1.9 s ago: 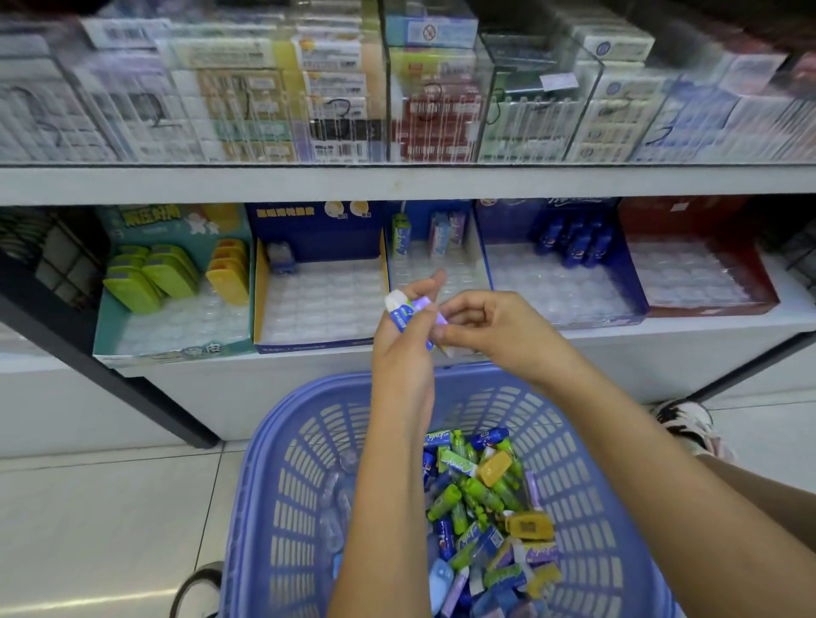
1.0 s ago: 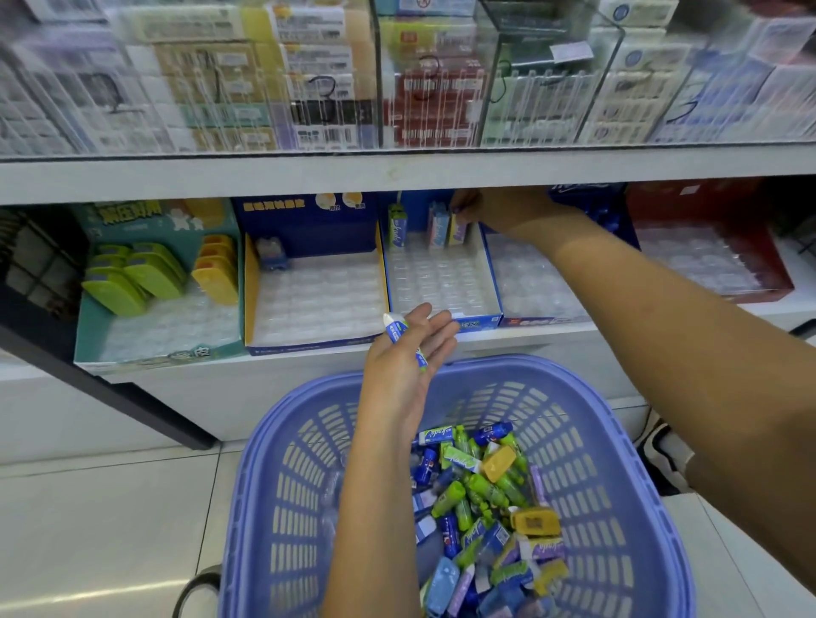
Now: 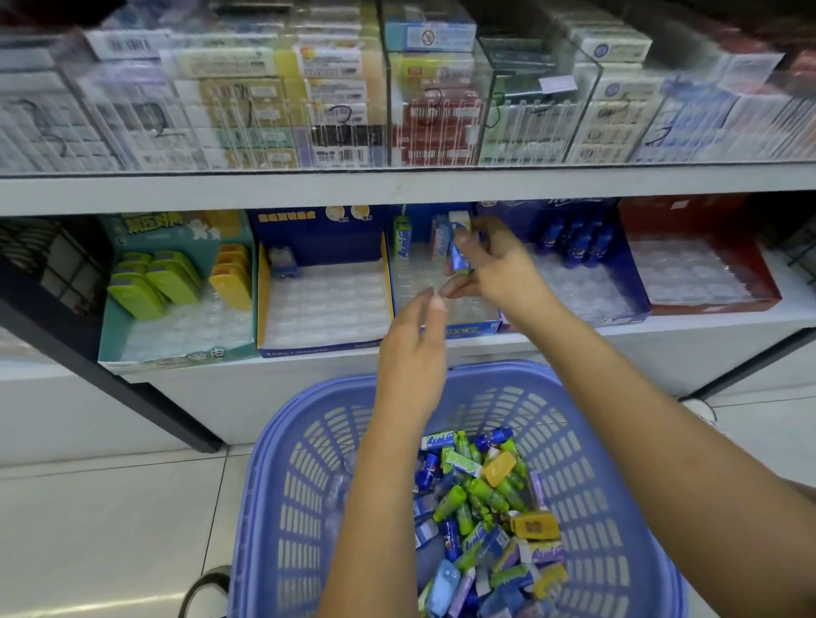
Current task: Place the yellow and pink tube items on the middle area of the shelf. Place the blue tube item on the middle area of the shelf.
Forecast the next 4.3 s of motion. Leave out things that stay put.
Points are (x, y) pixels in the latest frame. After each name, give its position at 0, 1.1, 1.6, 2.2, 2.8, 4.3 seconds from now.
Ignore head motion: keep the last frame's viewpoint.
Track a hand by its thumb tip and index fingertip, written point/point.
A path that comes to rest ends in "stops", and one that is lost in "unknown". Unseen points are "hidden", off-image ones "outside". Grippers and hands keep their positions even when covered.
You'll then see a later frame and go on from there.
blue-green tube eraser with white tip: (459, 242) (404, 245) stops
blue-green tube eraser: hidden hidden hidden hidden (484, 432) (426, 220)
left hand: (434, 299)/(445, 289) (440, 355)/(448, 326) (436, 523)/(425, 485) (435, 486)/(412, 447) (436, 494)/(418, 483) (386, 338)/(391, 333)
right hand: (456, 233)/(458, 237) (427, 260)/(411, 224) (468, 463)/(429, 423) (461, 454)/(444, 432) (484, 453)/(486, 438) (437, 205)/(442, 215)

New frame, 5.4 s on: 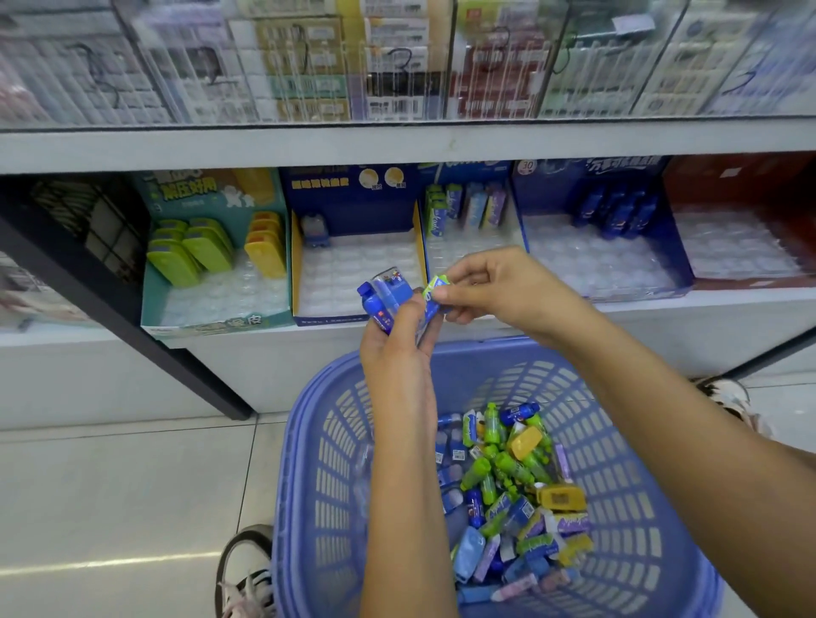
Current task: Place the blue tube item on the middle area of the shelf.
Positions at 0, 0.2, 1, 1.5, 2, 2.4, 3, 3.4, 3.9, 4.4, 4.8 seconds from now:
blue-green tube eraser: (432, 297) (475, 224) (454, 211) stops
blue eraser with clear cap: (393, 289) (393, 294) (415, 300) (503, 307) (414, 226) (347, 221) (342, 229) stops
small blue bottle: (376, 308) (375, 311) (395, 313) (461, 323) (390, 317) (355, 321) (356, 316) (503, 283) (603, 206) (597, 213) (596, 212)
left hand: (420, 299)/(422, 292) (421, 302)/(423, 301) (425, 308)/(436, 309) (495, 327)/(499, 313) (377, 300)/(415, 305) (343, 310)/(377, 305) (348, 310)/(363, 298) (508, 293)/(501, 268) (589, 331)/(572, 274) (588, 330)/(575, 271) (589, 326)/(578, 280)
right hand: (432, 297)/(436, 296) (482, 219)/(487, 212) (464, 200)/(460, 193) (497, 315)/(510, 329) (418, 223)/(416, 204) (348, 217)/(342, 204) (359, 223)/(351, 208) (508, 274)/(517, 263) (612, 211)/(614, 195) (605, 215)/(607, 208) (601, 227)/(613, 202)

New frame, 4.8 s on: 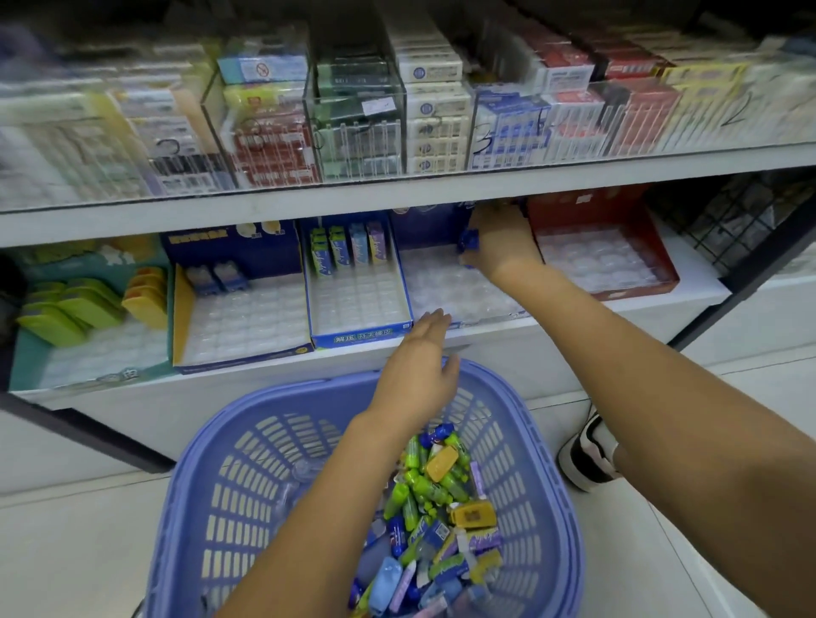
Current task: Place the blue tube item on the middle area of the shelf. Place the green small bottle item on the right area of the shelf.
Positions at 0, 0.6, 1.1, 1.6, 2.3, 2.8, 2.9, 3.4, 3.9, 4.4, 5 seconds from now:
small green bottle: hidden hidden hidden (396, 462) (455, 295) (413, 230) (411, 236) (410, 240) (400, 239) stops
small green bottle: hidden hidden hidden hidden (398, 367) (385, 341) (382, 339) (370, 334) (378, 326) (437, 229) (424, 241)
small green bottle: hidden hidden hidden hidden (377, 386) (369, 359) (368, 357) (356, 357) (362, 354) (353, 345) (356, 342)
small green bottle: hidden hidden hidden hidden (367, 403) (360, 382) (360, 380) (352, 380) (362, 380) (353, 375) (353, 371)
yellow rounded case: (441, 463) (440, 462) (396, 474) stops
left hand: (456, 349)/(447, 307) (405, 505)/(411, 484) (391, 498)/(387, 506) (384, 467)/(387, 472) (380, 362)/(414, 355) (371, 335)/(391, 330) (368, 333)/(388, 329) (368, 339)/(378, 325) (374, 334)/(385, 314) (369, 330)/(368, 318) (365, 329)/(375, 318)
right hand: (471, 256)/(480, 233) (419, 506)/(447, 481) (412, 500)/(422, 476) (376, 469)/(389, 477) (455, 265)/(433, 287) (408, 239)/(413, 238) (413, 243)/(415, 238) (416, 229)/(428, 238) (380, 340)/(378, 332) (441, 230)/(437, 240) (434, 236)/(432, 239)

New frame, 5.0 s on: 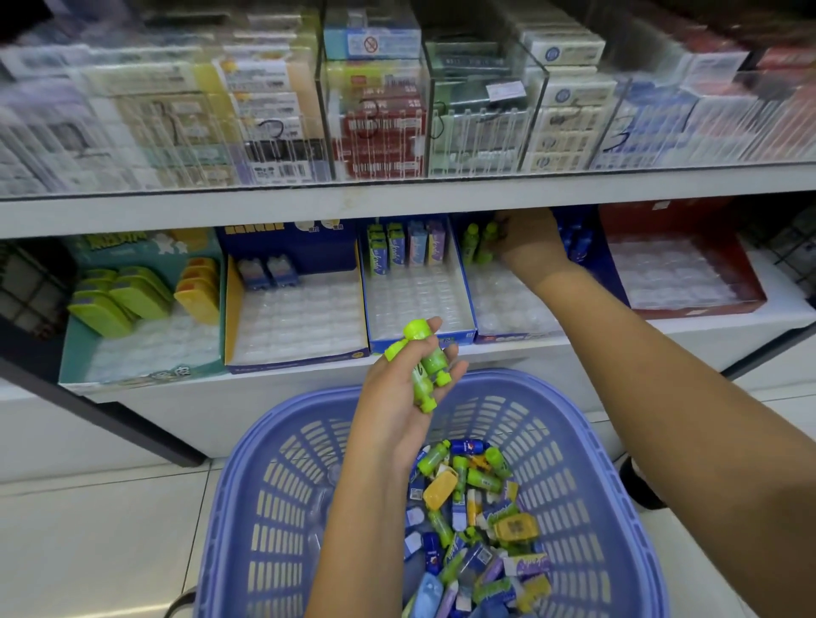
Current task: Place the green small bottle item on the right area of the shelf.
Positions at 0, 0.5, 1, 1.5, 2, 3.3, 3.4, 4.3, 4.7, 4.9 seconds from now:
small green bottle: (430, 352) (434, 329) (522, 230) (509, 241) stops
small green bottle: (417, 381) (435, 380) (427, 371) (441, 356) (472, 318) (475, 256) stops
small green bottle: hidden hidden hidden hidden hidden hidden hidden hidden (446, 475) (446, 451)
small green bottle: hidden hidden hidden hidden hidden hidden hidden (404, 450) (401, 473) (404, 461)
left hand: (436, 337)/(446, 325) (442, 326)/(454, 314) (412, 325)/(444, 345) (422, 319)/(463, 326) (453, 325)/(468, 319) (457, 417)/(459, 419) (442, 452)/(446, 444) (416, 449)/(414, 465) (428, 461)/(433, 469) (425, 437)/(449, 444)
right hand: (499, 237)/(496, 241) (438, 357)/(444, 333) (522, 229)/(528, 235) (504, 246)/(512, 233) (483, 330)/(481, 300) (478, 388)/(492, 395) (479, 464)/(483, 452) (474, 491)/(440, 460) (435, 490)/(429, 462) (431, 477)/(416, 429)

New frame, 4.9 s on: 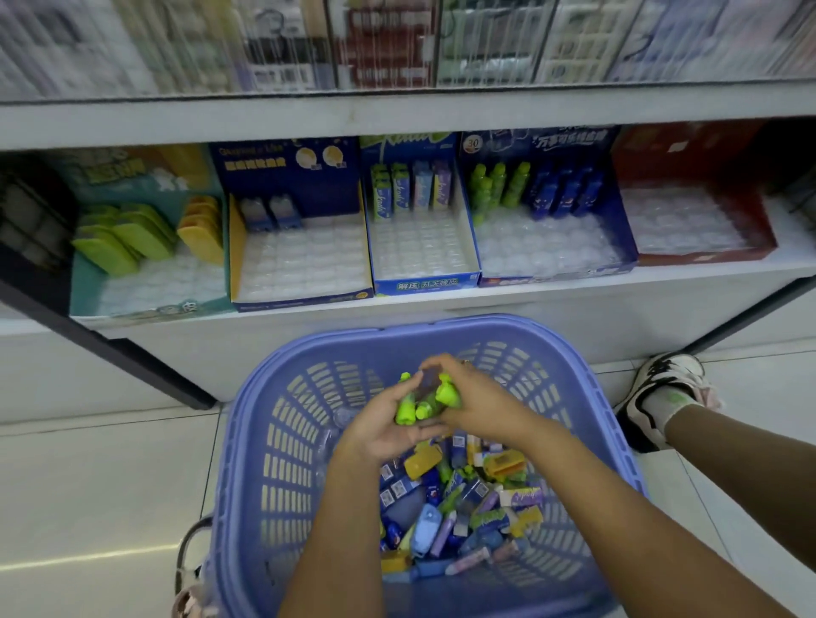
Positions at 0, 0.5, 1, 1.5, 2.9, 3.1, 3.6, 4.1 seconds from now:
small green bottle: (447, 391) (464, 334) (527, 202) (502, 200) (506, 189) stops
small green bottle: (428, 406) (438, 345) (447, 317) (460, 316) (525, 196) stops
small green bottle: hidden (415, 352) (422, 324) (436, 322) (438, 314) (445, 313) (430, 298) (522, 200)
small green bottle: (407, 400) (397, 367) (406, 333) (418, 320) (423, 326) (428, 331) (419, 330) (410, 335)
left hand: (428, 379)/(450, 385) (425, 338)/(442, 322) (429, 296)/(446, 284) (469, 316)/(460, 292) (446, 292)/(452, 285) (434, 284)/(460, 288) (418, 282)/(438, 270) (403, 280)/(435, 293)
right hand: (432, 415)/(419, 371) (428, 335)/(441, 285) (510, 205)/(523, 197) (502, 206)/(510, 201) (528, 202)/(529, 180) (524, 206)/(526, 176) (434, 311)/(431, 312) (509, 198)/(526, 186)

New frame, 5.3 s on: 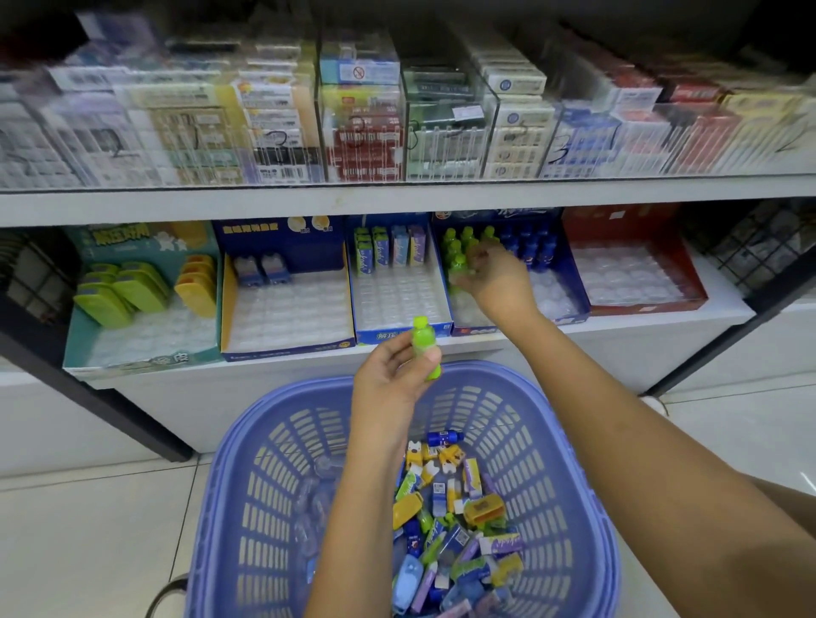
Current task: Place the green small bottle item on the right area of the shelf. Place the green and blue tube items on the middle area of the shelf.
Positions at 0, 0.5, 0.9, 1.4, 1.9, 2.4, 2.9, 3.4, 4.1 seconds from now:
small green bottle: (426, 347) (479, 280) (476, 268) stops
left hand: (438, 348)/(423, 330) (441, 353)/(421, 310) (440, 363)/(415, 310) (438, 368)/(419, 316) (402, 515)/(408, 482) (384, 528)/(378, 521) (409, 469)/(390, 470) (394, 463)/(390, 471) (408, 520)/(406, 507)
right hand: (453, 277)/(469, 260) (471, 282)/(488, 270) (473, 271)/(486, 255) (472, 278)/(484, 267) (443, 513)/(460, 504) (430, 539)/(391, 468) (422, 547)/(409, 489) (424, 536)/(447, 546) (477, 431)/(469, 449)

